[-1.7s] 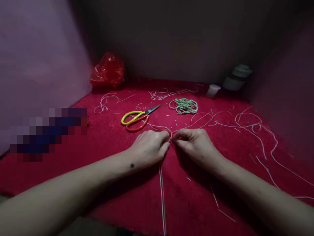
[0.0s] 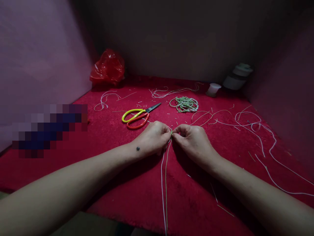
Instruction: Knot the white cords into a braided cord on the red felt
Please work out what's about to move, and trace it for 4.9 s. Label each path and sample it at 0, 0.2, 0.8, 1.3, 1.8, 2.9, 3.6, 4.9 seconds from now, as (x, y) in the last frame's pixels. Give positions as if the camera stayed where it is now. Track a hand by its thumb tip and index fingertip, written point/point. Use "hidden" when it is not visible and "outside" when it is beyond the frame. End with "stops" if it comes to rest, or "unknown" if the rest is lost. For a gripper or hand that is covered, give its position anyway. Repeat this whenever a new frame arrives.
left hand: (170, 137)/(168, 145) (171, 136)/(168, 145) (169, 135)/(171, 137) (169, 135)/(170, 136) (170, 136)/(166, 137) (169, 134)/(170, 138) (168, 135)/(170, 137) unknown
right hand: (175, 134)/(173, 136) (176, 134)/(174, 138) (176, 134)/(174, 138) (176, 134)/(174, 138) (175, 133)/(176, 139) (175, 134)/(173, 136) (175, 135)/(174, 138) (180, 135)/(183, 132)

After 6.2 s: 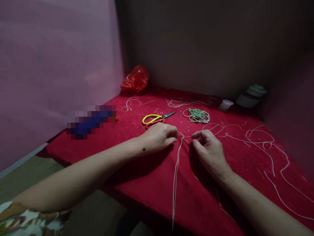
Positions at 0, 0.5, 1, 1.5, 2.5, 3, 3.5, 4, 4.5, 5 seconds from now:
left hand: (175, 139)/(176, 141) (182, 138)/(178, 141) (182, 139)/(180, 141) (182, 139)/(179, 142) (182, 138)/(183, 143) (180, 137)/(181, 142) (181, 138)/(181, 140) (180, 138)/(181, 138) (180, 139)/(180, 139) (179, 137)/(181, 136)
right hand: (195, 140)/(193, 139) (195, 140)/(191, 139) (193, 140)/(192, 139) (192, 140)/(192, 139) (183, 144)/(186, 148) (186, 143)/(186, 147) stops

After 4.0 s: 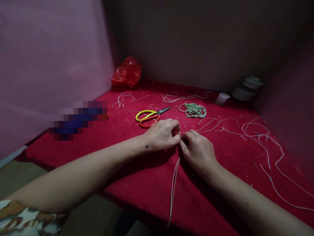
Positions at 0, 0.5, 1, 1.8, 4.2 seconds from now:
left hand: (176, 135)/(177, 134) (175, 135)/(176, 135) (175, 134)/(177, 132) (176, 136)/(176, 138) (141, 177)/(152, 170)

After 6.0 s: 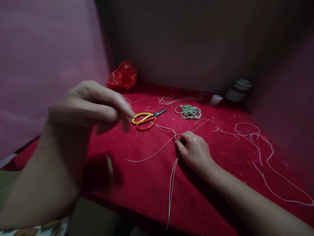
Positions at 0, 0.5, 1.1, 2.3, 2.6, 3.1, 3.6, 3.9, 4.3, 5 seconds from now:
left hand: (133, 113)/(137, 116) (171, 143)/(168, 142) (172, 141)/(173, 145) (177, 141)/(174, 141) (176, 142)/(175, 143) (171, 144)/(173, 144) (171, 144)/(172, 147) stops

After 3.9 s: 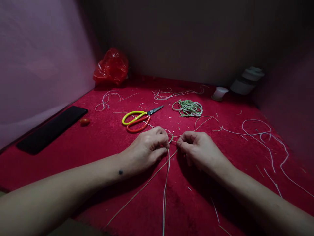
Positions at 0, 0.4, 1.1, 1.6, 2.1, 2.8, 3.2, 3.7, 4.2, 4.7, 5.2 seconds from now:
white cords with a braided section: (172, 139) (172, 139) (172, 139) (172, 139) (173, 139) (173, 139) (171, 139) (173, 141) (172, 141) (172, 144) (173, 149)
left hand: (167, 148)/(168, 152) (167, 148)/(169, 154) (167, 149)/(168, 154) (167, 149)/(168, 154) (167, 149)/(168, 153) (167, 149)/(168, 153) (167, 149)/(169, 153) (169, 153)/(172, 153) (169, 153)/(172, 153) (171, 154)/(171, 155) (173, 153)/(177, 153)

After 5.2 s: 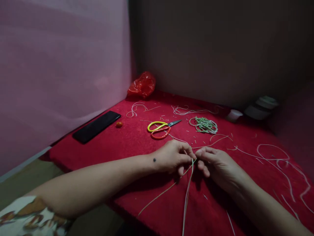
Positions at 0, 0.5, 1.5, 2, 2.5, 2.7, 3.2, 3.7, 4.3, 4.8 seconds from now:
white cords with a braided section: (193, 157) (191, 154) (193, 151) stops
left hand: (193, 161)/(196, 162) (189, 166)/(191, 158) (191, 153)/(191, 155) (192, 154)/(189, 160) (188, 154)/(189, 160) stops

